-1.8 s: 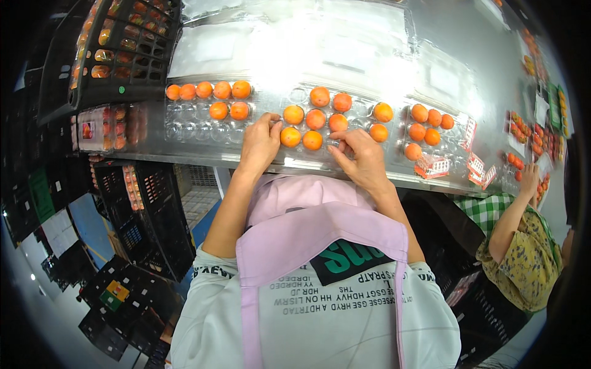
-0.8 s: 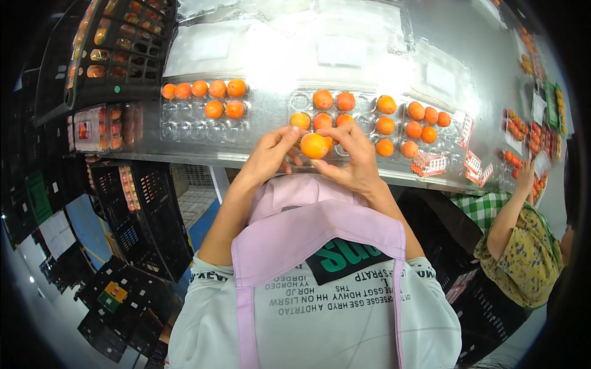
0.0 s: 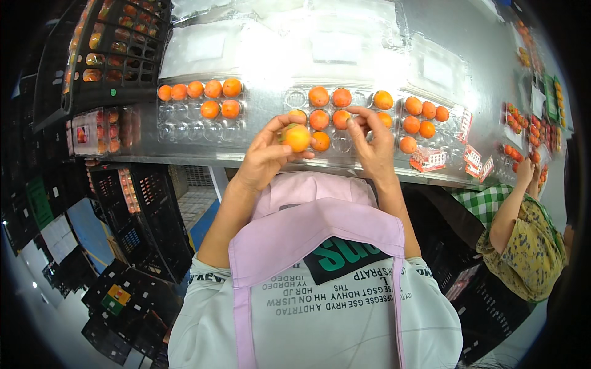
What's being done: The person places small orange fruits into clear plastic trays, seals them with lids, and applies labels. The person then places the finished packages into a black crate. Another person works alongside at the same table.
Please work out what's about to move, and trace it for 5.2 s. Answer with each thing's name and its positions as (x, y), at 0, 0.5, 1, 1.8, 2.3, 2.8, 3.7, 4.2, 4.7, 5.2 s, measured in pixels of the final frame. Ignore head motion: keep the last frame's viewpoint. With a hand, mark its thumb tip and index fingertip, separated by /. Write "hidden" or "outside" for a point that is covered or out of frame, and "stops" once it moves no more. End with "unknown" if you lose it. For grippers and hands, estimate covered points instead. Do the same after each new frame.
small yellow-orange fruit with green calyx: (295, 138) (285, 160) (297, 166) (303, 171) (295, 149) (293, 150) (238, 149) (213, 149) (253, 145) (267, 145)
small orange fruit: (342, 119) (342, 119) (335, 134) (329, 141) (326, 136) (320, 137) (226, 132) stops
left hand: (292, 141)/(304, 123) (298, 133)/(305, 132) (302, 125)/(322, 142) (320, 142)/(321, 141) (322, 152)/(314, 124) (321, 154)/(317, 125) (233, 135)/(218, 129) (231, 135)/(214, 126) (271, 139)/(265, 126) (284, 140)/(282, 129)
right hand: (349, 123)/(348, 110) (343, 132)/(348, 112) (335, 147)/(338, 125) (334, 132)/(327, 132) (329, 141)/(330, 124) (326, 143)/(326, 128) (335, 136)/(331, 127) (317, 129)/(330, 113) (318, 126)/(326, 107) (323, 128)/(328, 110)

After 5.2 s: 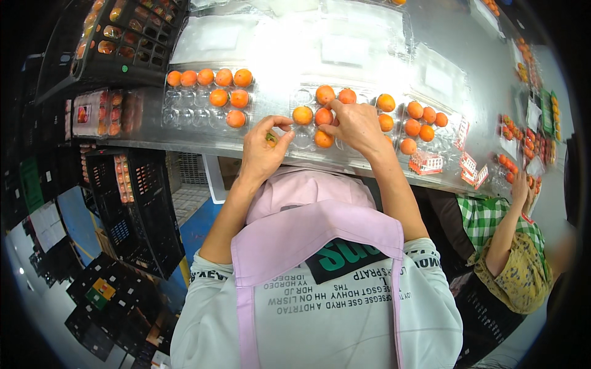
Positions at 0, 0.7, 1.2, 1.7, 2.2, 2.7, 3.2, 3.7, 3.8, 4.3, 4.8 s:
small yellow-orange fruit with green calyx: (272, 138) (301, 154) (299, 142) (294, 140) (299, 152) (293, 140) (297, 143) stops
small red-orange fruit: (323, 116) (326, 133) (326, 132) (325, 137) (322, 132) (320, 127) (326, 131) stops
left hand: (290, 134)/(288, 123) (320, 129)/(323, 128) (329, 146)/(322, 122) (315, 128)/(319, 123) (311, 124)/(315, 121) (319, 137)/(314, 118) (324, 146)/(321, 122) stops
right hand: (327, 126)/(333, 110) (335, 134)/(327, 122) (334, 126)/(326, 130) (332, 122)/(321, 142) (325, 137)/(322, 126) (326, 140)/(329, 117) (327, 140)/(328, 124) (335, 125)/(333, 130) (337, 124)/(335, 130) (337, 124)/(332, 129) (335, 127)/(330, 127)

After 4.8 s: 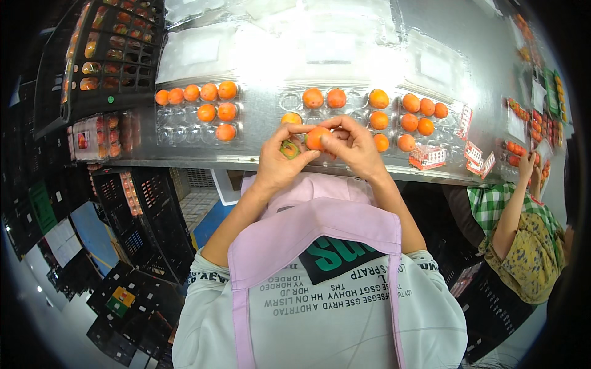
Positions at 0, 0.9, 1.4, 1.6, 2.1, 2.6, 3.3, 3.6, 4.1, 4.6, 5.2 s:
small yellow-orange fruit with green calyx: (289, 149) (291, 148) (299, 146) (307, 146) (320, 151) (310, 149) (308, 158) (322, 154) (317, 162) (315, 175) (333, 180)
small red-orange fruit: (318, 138) (331, 131) (463, 121) (458, 120) (450, 116) (455, 118) stops
small orange fruit: (380, 143) (380, 143) (380, 143) (380, 143) (380, 143) (380, 145) (356, 138) (351, 138) (330, 135) (325, 146) (345, 154)
small yellow-orange fruit: (378, 99) (378, 99) (378, 99) (378, 99) (378, 99) (378, 99) (378, 99) (378, 99) (378, 99) (364, 98) (372, 121)
left hand: (317, 153)/(311, 130) (317, 148)/(306, 121) (321, 140)/(315, 125) (328, 139)/(322, 126) (337, 138)/(331, 130) (328, 137)/(323, 130) (321, 133)/(324, 130) (346, 144)/(344, 128) (327, 140)/(333, 119) (329, 150)/(329, 133) (347, 149)/(348, 138)
right hand: (325, 133)/(321, 131) (327, 143)/(334, 117) (459, 120)/(467, 116) (453, 119)/(462, 115) (446, 118)/(456, 113) (380, 158)/(383, 139) (356, 151)/(356, 130) (355, 155)/(355, 124) (374, 115)/(380, 98) (362, 104)/(371, 88) (375, 135)/(370, 109)

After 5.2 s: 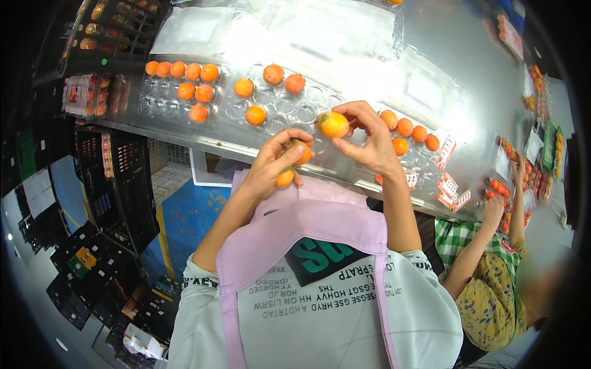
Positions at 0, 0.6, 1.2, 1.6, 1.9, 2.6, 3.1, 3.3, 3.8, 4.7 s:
small yellow-orange fruit with green calyx: (284, 176) (289, 182) (216, 168) (167, 158) (164, 149) (169, 140) (163, 111) (165, 111) (171, 110) (170, 108)
small orange fruit: (300, 153) (307, 165) (224, 148) (171, 133) (168, 122) (173, 100) (181, 87) (174, 88) stops
small yellow-orange fruit: (333, 125) (301, 141) (247, 125) (198, 110) (201, 109) (192, 110) (184, 111) stops
left hand: (303, 148)/(309, 139) (280, 132)/(311, 138) (215, 136)/(234, 129) (168, 135)/(172, 117) (166, 127)/(170, 111) (163, 113)/(176, 107) (158, 116)/(164, 102) (162, 116)/(165, 101) (174, 117)/(168, 100) (172, 116)/(166, 96)
right hand: (336, 140)/(335, 114) (324, 161)/(325, 131) (232, 138)/(237, 115) (189, 118)/(187, 103) (196, 115)/(190, 102) (173, 111)/(181, 91) (186, 93)/(186, 82) (179, 91)/(180, 78) (275, 79)/(277, 72) (266, 128)/(270, 109)

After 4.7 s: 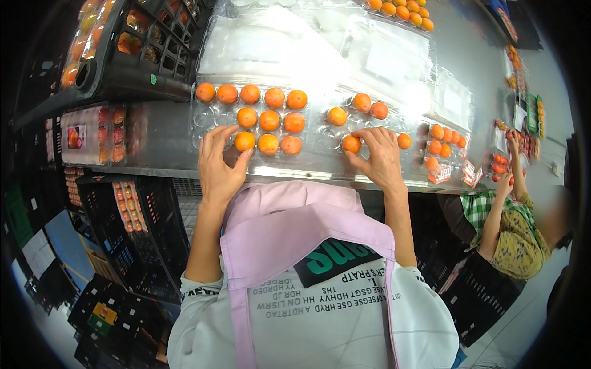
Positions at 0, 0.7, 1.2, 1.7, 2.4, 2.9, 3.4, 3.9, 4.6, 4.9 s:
small orange fruit: (351, 144) (273, 182) (274, 186) (265, 177) (181, 147) (180, 148) (178, 150) (191, 131) (197, 124) (209, 124)
small yellow-orange fruit: (337, 116) (336, 116) (336, 124) (295, 154) (192, 123) (195, 119) (202, 121) stops
left hand: (246, 151)/(237, 128) (290, 146)/(300, 160) (292, 149)/(302, 157) (299, 164)/(293, 136) (207, 126)/(191, 112) (208, 121)/(197, 112) (178, 116)/(188, 113) (199, 127)/(202, 111) (220, 129)/(210, 104) (227, 126)/(224, 106)
right hand: (353, 152)/(358, 136) (338, 129)/(341, 109) (339, 137)/(343, 117) (314, 160)/(310, 134) (306, 153)/(304, 136) (304, 152)/(301, 140) stops

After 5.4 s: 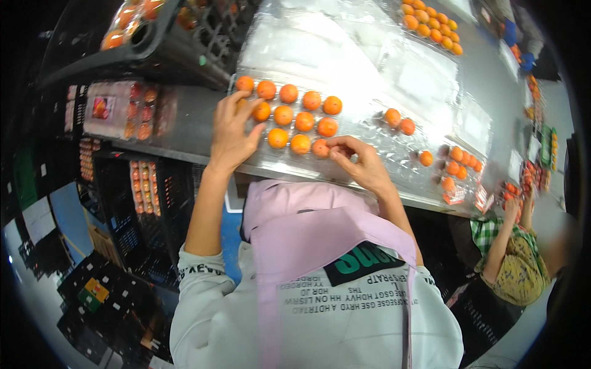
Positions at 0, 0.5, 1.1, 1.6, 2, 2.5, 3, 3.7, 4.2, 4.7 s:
small orange fruit: (392, 117) (392, 116) (396, 117) (346, 154) (306, 142) (249, 136) (253, 137) (255, 136) (255, 136) hidden
small red-orange fruit: (407, 126) (407, 126) (407, 126) (407, 126) (407, 126) (407, 126) (407, 126) (413, 127) (340, 148) (274, 140)
left hand: (257, 122)/(258, 101) (225, 121)/(224, 110) (240, 125)/(233, 108) (342, 169)/(351, 137) (298, 137)/(308, 131) (254, 142)/(243, 126) (254, 147)/(249, 129) (243, 136)/(239, 119) (335, 167)/(338, 135) (276, 150)/(276, 125)
right hand: (333, 153)/(330, 145) (395, 126)/(399, 114) (397, 126)/(401, 112) (347, 164)/(346, 138) (346, 148)/(344, 134) (347, 142)/(344, 134) (411, 121)/(417, 114) (412, 133)/(419, 123) (343, 157)/(343, 140) (359, 138)/(354, 131)

